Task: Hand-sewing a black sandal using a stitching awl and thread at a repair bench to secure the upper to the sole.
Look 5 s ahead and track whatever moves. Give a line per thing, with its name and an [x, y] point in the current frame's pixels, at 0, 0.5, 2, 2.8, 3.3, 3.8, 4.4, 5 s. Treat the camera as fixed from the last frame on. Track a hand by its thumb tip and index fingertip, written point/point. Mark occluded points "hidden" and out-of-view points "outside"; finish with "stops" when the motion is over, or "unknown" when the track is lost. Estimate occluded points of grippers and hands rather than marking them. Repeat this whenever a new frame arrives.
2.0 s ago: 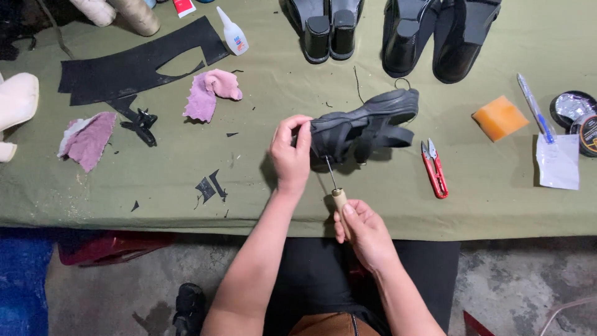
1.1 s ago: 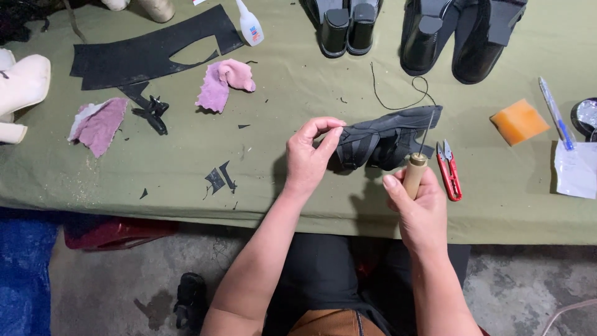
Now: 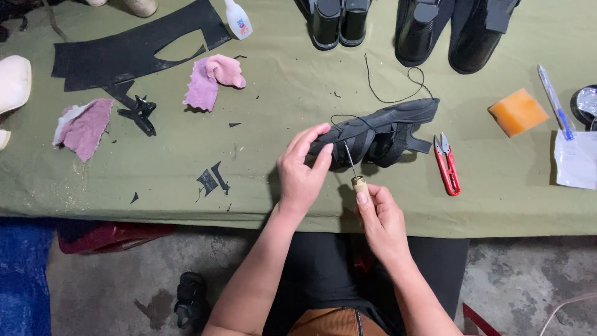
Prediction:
black strappy sandal: [375, 133] [375, 130] [374, 122] [375, 115] [372, 118] [371, 114] [373, 111] [375, 109]
wooden-handled stitching awl: [359, 185] [359, 178] [347, 166] [353, 159] [345, 158] [350, 157] [359, 153] [357, 154]
left hand: [329, 144]/[325, 125] [334, 141]/[331, 126] [329, 125]/[332, 109] [329, 125]/[334, 111] [326, 124]/[331, 109] [326, 125]/[331, 110] [331, 124]/[331, 106] [333, 120]/[332, 104]
right hand: [362, 193]/[356, 190] [360, 190]/[362, 184] [349, 176]/[345, 169] [352, 169]/[359, 160] [347, 166]/[343, 161] [349, 165]/[352, 159] [353, 164]/[366, 156] [357, 162]/[360, 155]

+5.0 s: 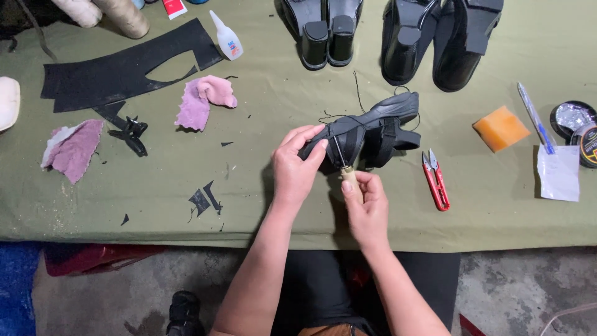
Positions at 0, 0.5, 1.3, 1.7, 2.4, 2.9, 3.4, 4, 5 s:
wooden-handled stitching awl: [348, 174] [347, 166] [349, 166] [349, 164] [347, 162] [344, 159] [345, 158] [351, 171] [350, 174]
black sewing thread: [364, 110] [364, 110] [364, 110] [364, 110] [364, 110] [364, 110] [364, 110] [364, 110] [359, 127]
left hand: [323, 142]/[322, 127] [323, 139]/[322, 122] [323, 141]/[322, 124] [321, 140]/[320, 123] [320, 139]/[319, 122] [322, 140]/[320, 123] [322, 141]/[320, 124] [329, 152]/[326, 134] [332, 128]/[339, 125]
right hand: [348, 181]/[352, 174] [345, 176]/[352, 168] [348, 171]/[351, 168] [346, 169]/[351, 167] [343, 167]/[349, 165] [347, 161]/[344, 168] [351, 157]/[347, 169] [350, 179]/[353, 176] [349, 181]/[352, 179]

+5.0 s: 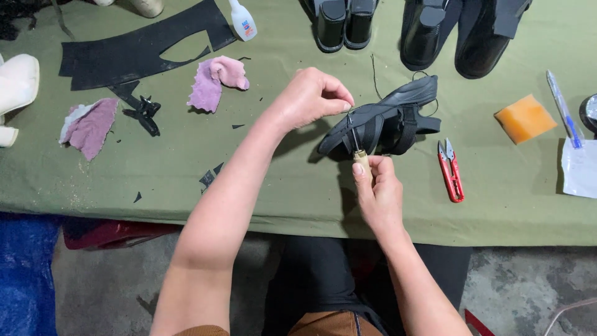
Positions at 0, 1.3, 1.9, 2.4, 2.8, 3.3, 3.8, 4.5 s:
left hand: [344, 110]/[352, 106] [354, 102]/[357, 102] [344, 101]/[348, 103] [331, 120]/[338, 119] [338, 113]/[341, 116] [356, 106]/[352, 114] [341, 107]/[340, 110] [338, 128]/[341, 127]

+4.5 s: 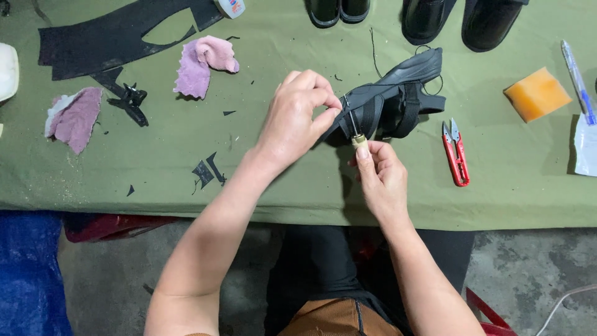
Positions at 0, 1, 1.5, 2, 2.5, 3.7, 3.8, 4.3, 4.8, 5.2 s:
left hand: [334, 112]/[337, 111] [314, 92]/[319, 93] [323, 96]/[326, 94] [320, 87]/[326, 78] [331, 110]/[335, 92] [344, 116]/[339, 102] [343, 115]/[340, 101] [340, 113]/[338, 100] [340, 117]/[335, 104] [338, 120]/[334, 108]
right hand: [363, 148]/[358, 147] [358, 151]/[364, 150] [357, 152]/[364, 148] [356, 151]/[363, 148] [355, 152]/[363, 149] [358, 150]/[362, 152] [356, 151]/[364, 152] [356, 151]/[367, 150] [353, 156]/[368, 154] [351, 160]/[366, 158]

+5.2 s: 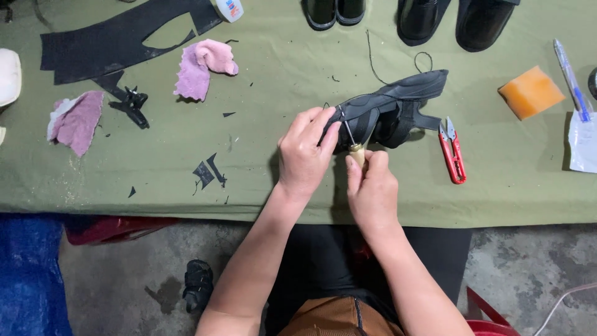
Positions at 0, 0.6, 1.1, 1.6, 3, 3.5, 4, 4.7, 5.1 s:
black strappy sandal: [382, 111] [384, 114] [381, 110] [383, 111] [384, 111] [383, 111] [395, 110] [382, 113] [382, 113]
black sewing thread: [377, 91] [378, 95] [375, 91] [361, 96] [366, 86] [363, 94] [380, 77] [377, 89] [374, 87]
left hand: [336, 121]/[332, 108] [337, 123]/[333, 112] [327, 119]/[328, 105] [331, 90]/[331, 76] [337, 60]/[351, 54] [328, 94]/[336, 83] [376, 117]/[394, 106] [341, 60]/[385, 75] [337, 95]/[366, 106]
right hand: [350, 160]/[364, 158] [351, 162]/[363, 158] [351, 156]/[369, 151] [359, 153]/[365, 150] [357, 154]/[362, 152] [356, 153]/[363, 152] [360, 153]/[365, 150] [355, 155]/[362, 154] [355, 155]/[360, 155]

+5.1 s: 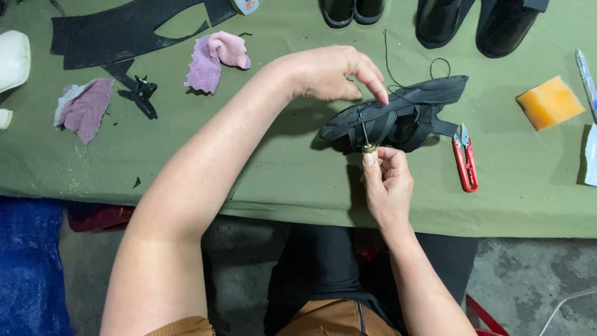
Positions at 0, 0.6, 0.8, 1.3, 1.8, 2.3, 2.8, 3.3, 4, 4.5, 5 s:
left hand: [353, 94]/[383, 106] [357, 103]/[371, 107] [356, 104]/[364, 105] [347, 95]/[352, 98] [346, 118]/[353, 93] [348, 87]/[381, 93] [349, 87]/[370, 97] [352, 93]/[357, 101] [360, 84]/[363, 95] [358, 92]/[360, 100] [342, 106]/[343, 108]
right hand: [367, 156]/[372, 156] [369, 154]/[371, 155] [369, 154]/[371, 155] [362, 157]/[371, 154] [372, 151]/[362, 155] [371, 151]/[355, 161] [372, 153]/[355, 161] [372, 152]/[357, 160] [371, 156]/[371, 166] [374, 158]/[372, 164] [373, 154]/[368, 157]

